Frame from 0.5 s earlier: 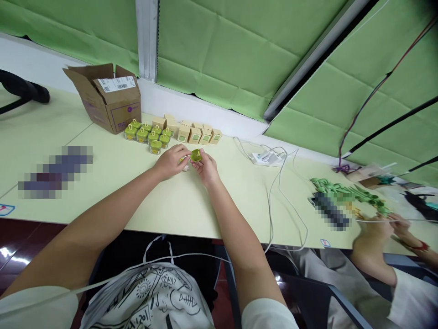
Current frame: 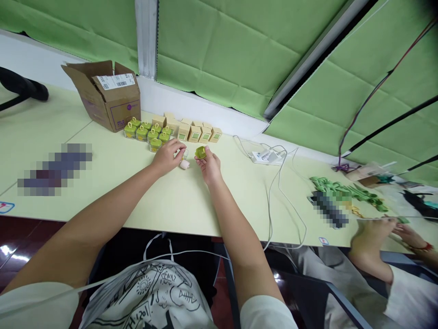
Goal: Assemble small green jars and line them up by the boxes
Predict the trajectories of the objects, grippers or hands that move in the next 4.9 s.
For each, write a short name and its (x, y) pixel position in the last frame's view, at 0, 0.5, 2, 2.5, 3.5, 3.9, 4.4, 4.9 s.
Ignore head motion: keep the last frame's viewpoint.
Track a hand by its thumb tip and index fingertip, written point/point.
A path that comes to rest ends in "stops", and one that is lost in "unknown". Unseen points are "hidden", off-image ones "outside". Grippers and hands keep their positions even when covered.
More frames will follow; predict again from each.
green jar lid: (201, 153) (194, 153) (189, 154) (188, 154) (188, 154) (193, 155) (200, 159) (193, 164)
left hand: (184, 150)/(186, 151) (190, 156)/(191, 154) (186, 158)/(184, 161) (186, 156)/(185, 157) (186, 157)/(184, 158) (184, 158)/(183, 157) (175, 162)/(175, 160) (176, 161)/(175, 162)
right hand: (204, 143)/(204, 151) (198, 145)/(198, 152) (189, 148)/(190, 155) (190, 152)/(192, 155) (190, 151)/(189, 153) (192, 149)/(195, 149) (202, 150)/(200, 153) (195, 158)/(196, 157)

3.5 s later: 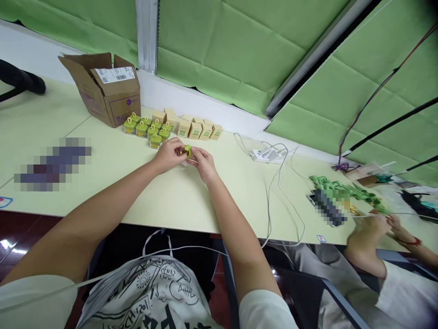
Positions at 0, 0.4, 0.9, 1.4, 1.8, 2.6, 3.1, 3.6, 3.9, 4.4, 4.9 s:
green jar lid: (188, 151) (193, 151) (201, 156) (194, 161) (195, 160) (195, 160) (195, 160) (194, 161) (194, 161) (194, 162) (199, 156)
left hand: (186, 154)/(185, 155) (185, 155)/(184, 154) (176, 159)/(175, 157) (176, 158)/(175, 158) (177, 150)/(175, 152) (175, 143)/(164, 148) (176, 149)/(168, 152) (179, 156)/(176, 156) (178, 158)/(181, 155) (176, 160)/(180, 158) (178, 154)/(178, 152)
right hand: (190, 148)/(189, 149) (193, 145)/(195, 146) (203, 147)/(201, 150) (196, 155)/(196, 154) (210, 150)/(214, 153) (210, 154)/(221, 158) (208, 154)/(217, 157) (198, 155)/(202, 157) (199, 157)/(200, 155) (199, 159)/(197, 159) (202, 152)/(203, 152)

